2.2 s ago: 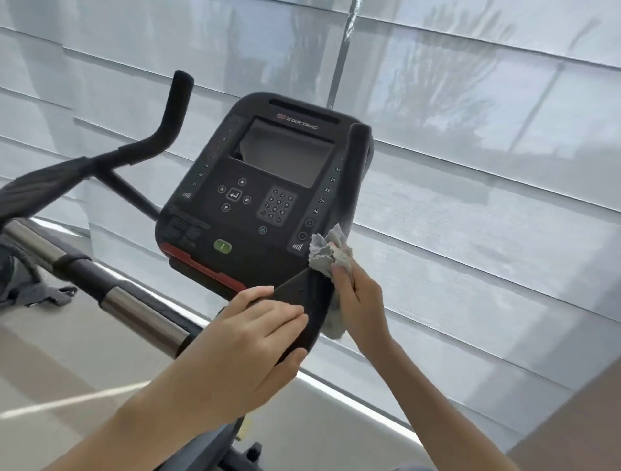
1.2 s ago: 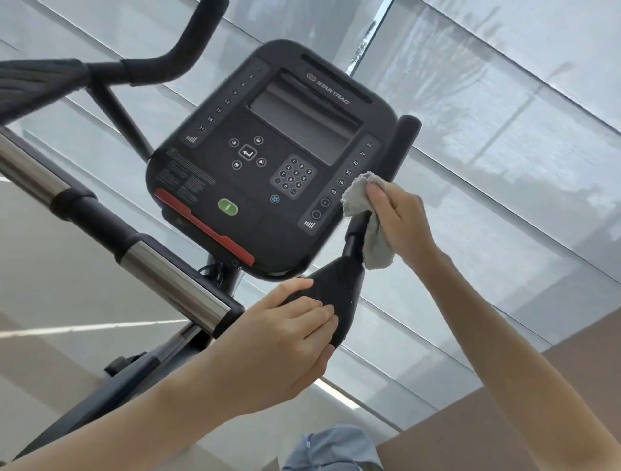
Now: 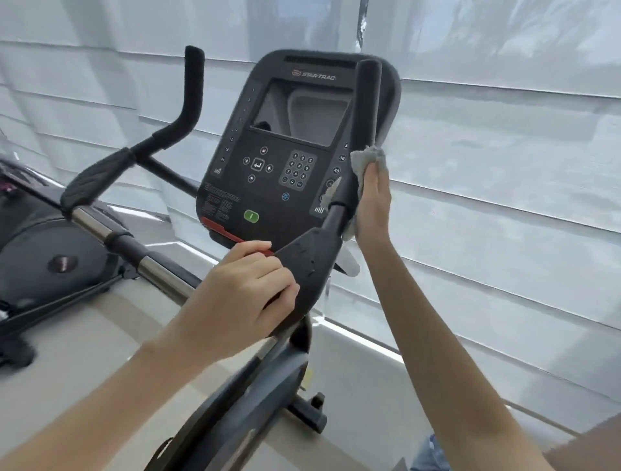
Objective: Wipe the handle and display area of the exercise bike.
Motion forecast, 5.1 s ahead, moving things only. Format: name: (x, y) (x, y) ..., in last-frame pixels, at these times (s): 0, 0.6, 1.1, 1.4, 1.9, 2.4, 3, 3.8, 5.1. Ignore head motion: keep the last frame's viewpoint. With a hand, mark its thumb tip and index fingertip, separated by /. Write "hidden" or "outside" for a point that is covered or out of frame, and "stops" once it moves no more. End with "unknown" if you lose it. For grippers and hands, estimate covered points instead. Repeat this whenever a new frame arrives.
grey cleaning cloth: (364, 175) (361, 227) (363, 205) (363, 217) (348, 201) (317, 238) (321, 267) (275, 272) (222, 271)
left hand: (291, 270)/(280, 287) (290, 273)/(280, 284) (295, 290)/(288, 287) (295, 296)/(290, 290) (288, 318)/(293, 290) (243, 340)/(255, 303) (215, 349)/(232, 314) (210, 360)/(226, 323) (179, 362)/(197, 331)
right hand: (363, 164)/(357, 151) (371, 206)/(360, 190) (332, 207)/(331, 223) (373, 201)/(352, 210) (319, 196)/(324, 223) (312, 247)/(300, 245) (336, 231)/(320, 250) (264, 298)/(261, 281) (213, 267)/(231, 289)

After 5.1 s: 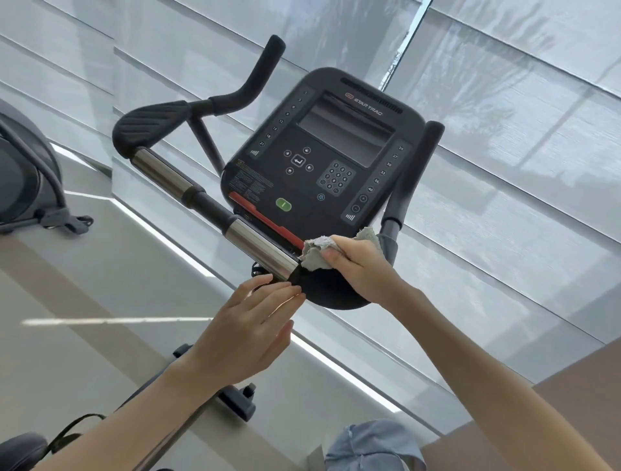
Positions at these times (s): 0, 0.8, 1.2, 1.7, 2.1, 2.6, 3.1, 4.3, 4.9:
grey cleaning cloth: (330, 251) (368, 259) (337, 290) (373, 294) (402, 258) (372, 279) (354, 310) (394, 242) (343, 274)
left hand: (291, 317)/(298, 295) (288, 309)/(288, 279) (252, 310)/(266, 271) (285, 324)/(295, 290) (309, 314)/(303, 288) (289, 318)/(298, 284) (269, 323)/(279, 286) (296, 323)/(298, 294) (283, 312)/(288, 289)
right hand: (322, 246)/(334, 267) (339, 272)/(334, 260) (303, 314)/(291, 307) (366, 317)/(348, 309) (401, 255)/(399, 238) (374, 277)/(374, 256) (363, 312)/(359, 289) (386, 229)/(382, 233) (321, 294)/(309, 274)

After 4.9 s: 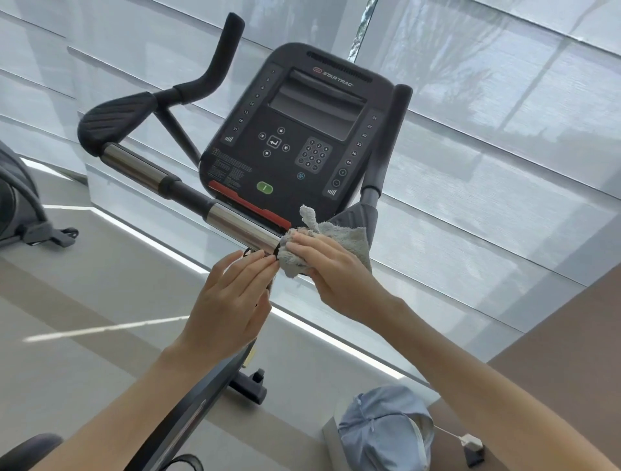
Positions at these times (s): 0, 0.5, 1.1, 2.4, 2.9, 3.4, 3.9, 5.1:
grey cleaning cloth: (325, 243) (365, 193) (307, 223) (302, 227) (231, 209) (248, 233) (243, 218) (221, 218)
left hand: (271, 285)/(274, 263) (286, 290)/(290, 264) (254, 296)/(259, 268) (193, 236)/(195, 195) (177, 225)/(187, 198) (169, 227)/(183, 201) (163, 223)/(177, 200) (153, 225)/(163, 193)
right hand: (307, 264)/(292, 247) (356, 190)/(354, 193) (284, 226)/(291, 237) (284, 236)/(275, 230) (215, 188)/(210, 200) (246, 258)/(223, 235) (235, 224)/(255, 203) (197, 181)/(206, 197)

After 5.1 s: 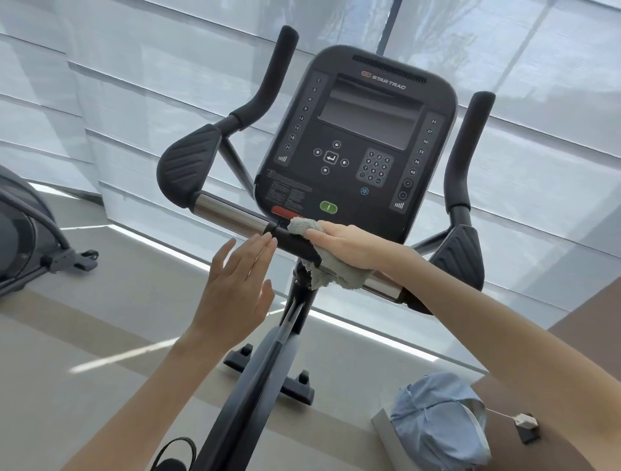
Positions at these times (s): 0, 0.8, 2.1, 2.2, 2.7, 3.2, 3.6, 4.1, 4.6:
grey cleaning cloth: (328, 260) (352, 267) (372, 273) (380, 277) (294, 242) (303, 253) (361, 273) (304, 254) (339, 266)
left hand: (267, 279)/(268, 242) (271, 278)/(278, 242) (286, 283)/(291, 246) (286, 284)/(290, 247) (259, 277)/(264, 238) (264, 291)/(272, 248) (285, 296)/(295, 253) (282, 279)/(285, 234) (289, 290)/(300, 247)
right hand: (303, 227)/(303, 237) (350, 296)/(346, 238) (371, 298)/(369, 247) (384, 304)/(380, 257) (278, 254)/(299, 234) (309, 273)/(302, 222) (370, 295)/(377, 247) (274, 243)/(280, 215) (338, 269)/(338, 230)

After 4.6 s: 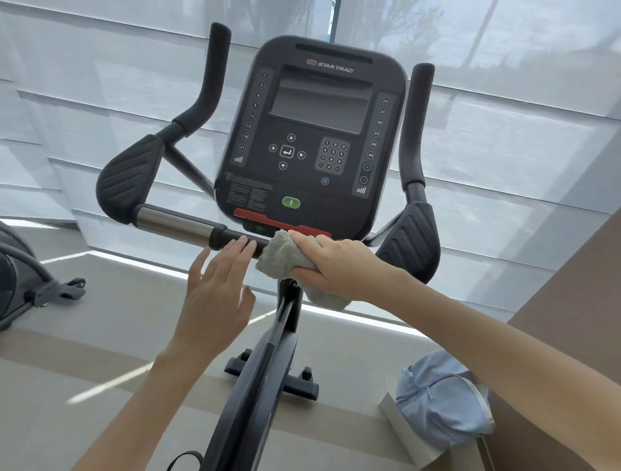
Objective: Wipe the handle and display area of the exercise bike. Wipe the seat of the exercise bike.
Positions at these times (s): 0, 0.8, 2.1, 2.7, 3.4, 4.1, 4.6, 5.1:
grey cleaning cloth: (291, 260) (328, 293) hidden outside outside outside outside outside
left hand: (246, 292)/(250, 247) (240, 344)/(238, 291) unknown
right hand: (290, 264)/(287, 225) (344, 294)/(327, 277) unknown

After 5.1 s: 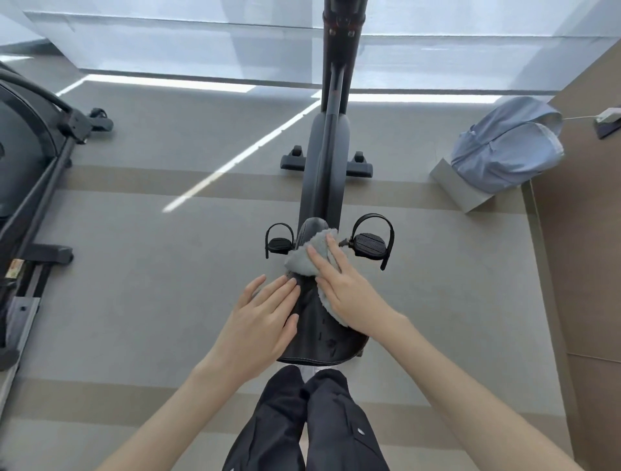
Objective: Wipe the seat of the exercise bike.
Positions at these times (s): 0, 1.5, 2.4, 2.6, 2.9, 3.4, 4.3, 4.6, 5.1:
grey cleaning cloth: (316, 257) (336, 295) (325, 272) (317, 227) (323, 259) (340, 295) (339, 330) (344, 289) (321, 277)
left hand: (294, 311)/(294, 290) (295, 317)/(292, 294) (297, 317)/(293, 293) (295, 318)/(293, 294) (296, 319)/(293, 294) (291, 319)/(293, 294) (267, 314)/(291, 294) (267, 312)/(292, 292) (248, 333)/(263, 315)
right hand: (318, 275)/(312, 242) (342, 304)/(340, 270) (317, 285)/(322, 249) (303, 237)/(310, 207) (321, 270)/(324, 235) (340, 298)/(339, 268) (319, 339)/(343, 314) (327, 291)/(347, 270) (304, 291)/(315, 261)

